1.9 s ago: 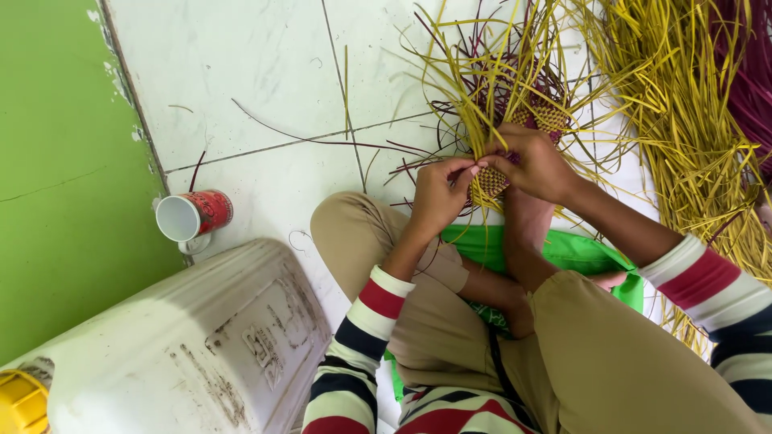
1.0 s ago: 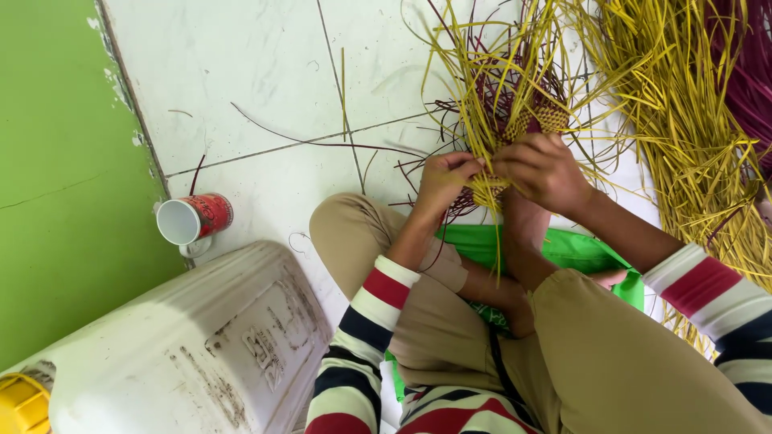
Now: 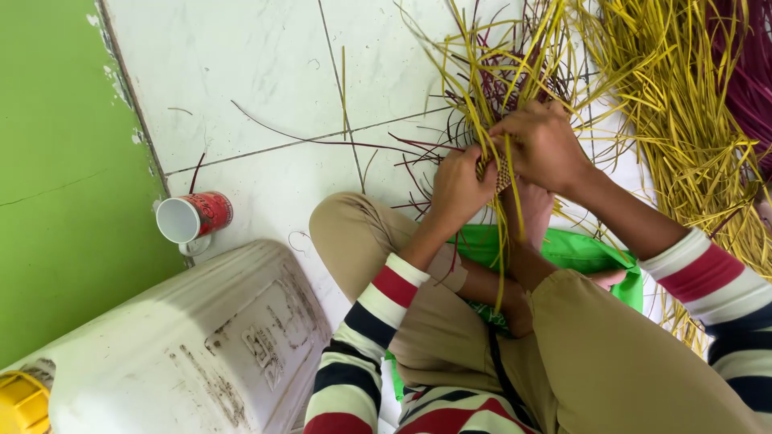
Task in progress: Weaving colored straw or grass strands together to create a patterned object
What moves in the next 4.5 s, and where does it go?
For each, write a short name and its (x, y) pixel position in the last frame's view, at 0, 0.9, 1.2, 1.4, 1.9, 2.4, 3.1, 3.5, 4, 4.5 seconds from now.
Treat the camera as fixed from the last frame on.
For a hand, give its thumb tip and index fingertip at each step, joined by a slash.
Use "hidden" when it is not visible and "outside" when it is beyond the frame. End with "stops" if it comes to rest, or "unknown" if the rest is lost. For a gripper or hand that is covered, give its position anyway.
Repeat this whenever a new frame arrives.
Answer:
yellow and maroon woven straw piece: (511, 130) (516, 132) (514, 133) (513, 130) (513, 130) (514, 138) (509, 134) (508, 137) (502, 146) (503, 143)
left hand: (493, 163)/(482, 162) (484, 164)/(481, 169) (490, 158)/(489, 155) (496, 160)/(480, 164) (489, 153)/(488, 155) (497, 158)/(492, 158) (496, 163)/(485, 156) (490, 152)/(478, 164) (458, 172)/(461, 176) (470, 173)/(467, 168)
right hand: (493, 141)/(495, 135) (496, 157)/(498, 151) (506, 171)/(508, 176) (502, 140)/(506, 150) (494, 161)/(495, 153) (492, 198)/(461, 198) (495, 164)/(490, 156) (459, 202)/(444, 197) (471, 185)/(465, 161) (469, 162)/(474, 156)

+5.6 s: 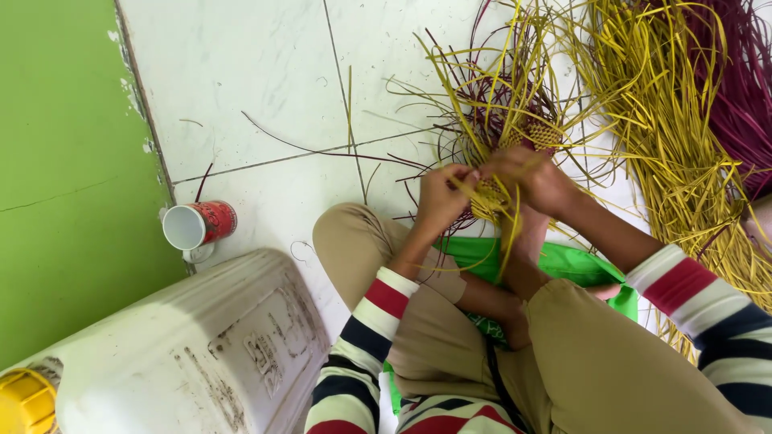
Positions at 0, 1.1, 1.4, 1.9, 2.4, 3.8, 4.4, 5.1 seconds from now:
yellow and maroon woven straw piece: (509, 159) (508, 155) (510, 154) (511, 156) (508, 155) (522, 166) (600, 247) (567, 337)
left hand: (478, 177)/(478, 176) (472, 167)/(474, 172) (485, 167)/(480, 173) (480, 172)/(479, 177) (486, 168)/(483, 172) (510, 179)/(503, 175) (573, 284)/(568, 265) (556, 370)/(538, 370)
right hand: (491, 175)/(483, 168) (488, 183)/(485, 175) (490, 162)/(485, 159) (498, 184)/(504, 188) (488, 168)/(491, 161) (530, 209)/(501, 196) outside (548, 359)/(618, 284)

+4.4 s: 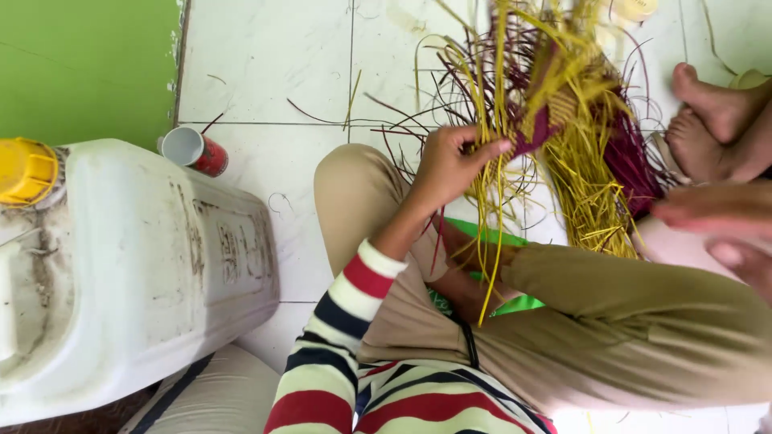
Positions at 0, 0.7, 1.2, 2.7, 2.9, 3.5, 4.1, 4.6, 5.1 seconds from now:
yellow and maroon woven straw piece: (531, 121) (497, 230) (492, 227) (486, 210) (481, 213) (481, 232) (474, 244) (478, 253) (479, 253)
left hand: (508, 144)/(508, 144) (483, 259)/(469, 265) (473, 248)/(462, 231) (463, 235)/(460, 227) (453, 234)/(452, 233) (424, 252)/(427, 245) (398, 245)/(405, 248) (434, 258)/(425, 249) (434, 258)/(436, 258)
right hand: (718, 246)/(671, 220) (479, 239)/(540, 189) (621, 140)/(645, 142) (499, 231)/(495, 228) (500, 224)/(492, 214) (507, 214)/(518, 163) (494, 208)/(507, 190) (519, 220)/(527, 215) unknown

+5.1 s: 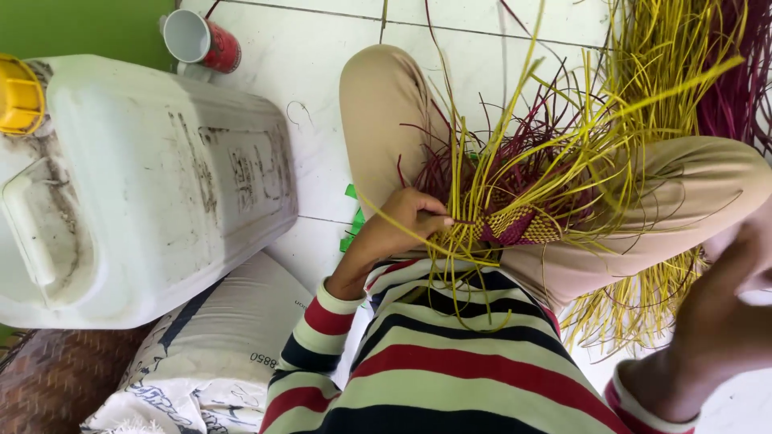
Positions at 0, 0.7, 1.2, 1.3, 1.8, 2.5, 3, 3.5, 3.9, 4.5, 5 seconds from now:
yellow and maroon woven straw piece: (504, 222) (509, 191) (501, 189) (499, 186) (503, 184) (507, 181) (514, 182) (510, 184) stops
left hand: (453, 222)/(454, 222) (456, 211)/(458, 209) (456, 208)/(459, 204) (456, 207)/(458, 203) (467, 206)/(464, 200) (473, 203)/(466, 193) (468, 204)/(473, 198) (470, 207)/(475, 196) (477, 217)/(474, 202) (481, 212)/(482, 199) (481, 205)/(479, 205)

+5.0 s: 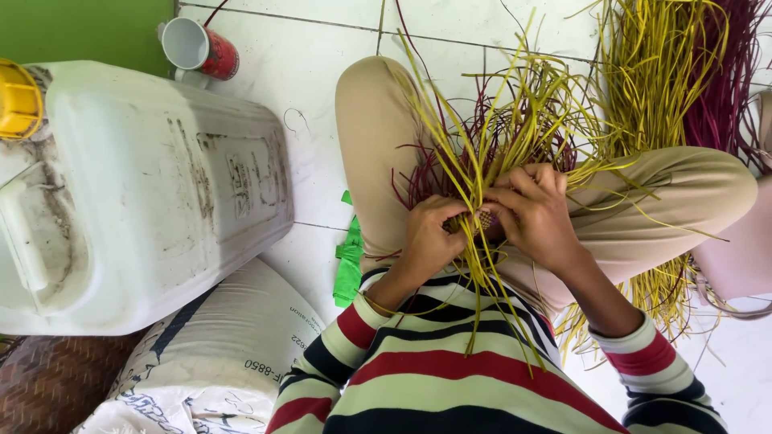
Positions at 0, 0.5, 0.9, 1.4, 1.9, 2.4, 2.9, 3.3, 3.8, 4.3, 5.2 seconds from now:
yellow and maroon woven straw piece: (504, 195) (509, 191) (508, 190) (515, 196) (500, 216) (501, 230) (506, 220) (514, 215) (509, 216) (513, 202) (523, 194)
left hand: (476, 213)/(474, 213) (481, 207)/(477, 201) (476, 211)/(474, 205) (489, 211)/(480, 209) (455, 226)/(462, 218) (467, 238)/(460, 235) (478, 230)/(475, 227) (491, 216)/(466, 232) (494, 185)/(461, 220) (488, 216)/(481, 209) (493, 205)/(486, 209)
right hand: (486, 204)/(484, 198) (491, 222)/(492, 217) (490, 219)/(489, 219) (460, 257)/(467, 241) (579, 217)/(613, 149) (587, 183)/(600, 168) unknown

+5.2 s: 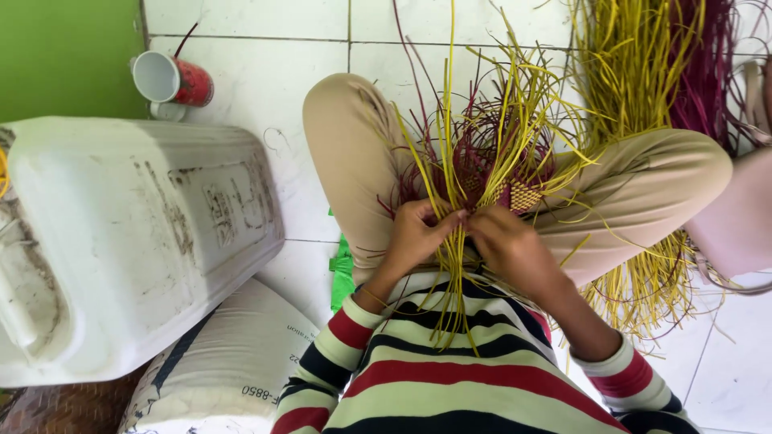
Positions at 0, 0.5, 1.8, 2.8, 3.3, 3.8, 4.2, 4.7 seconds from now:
yellow and maroon woven straw piece: (495, 199) (498, 198) (486, 193) (480, 198) (559, 47) (485, 67) (479, 67) (477, 78)
left hand: (466, 212)/(460, 216) (459, 221)/(456, 214) (436, 217)/(439, 211) (441, 217)/(443, 214) (537, 33)/(536, 38) (466, 97)/(468, 95) (463, 97)/(465, 96) (464, 110)/(460, 114)
right hand: (470, 230)/(464, 229) (442, 233)/(431, 231) (448, 219)/(444, 215) (455, 221)/(450, 215) (552, 18)/(560, 17) (468, 94)/(469, 89) (471, 100)/(463, 101) (465, 97)/(468, 87)

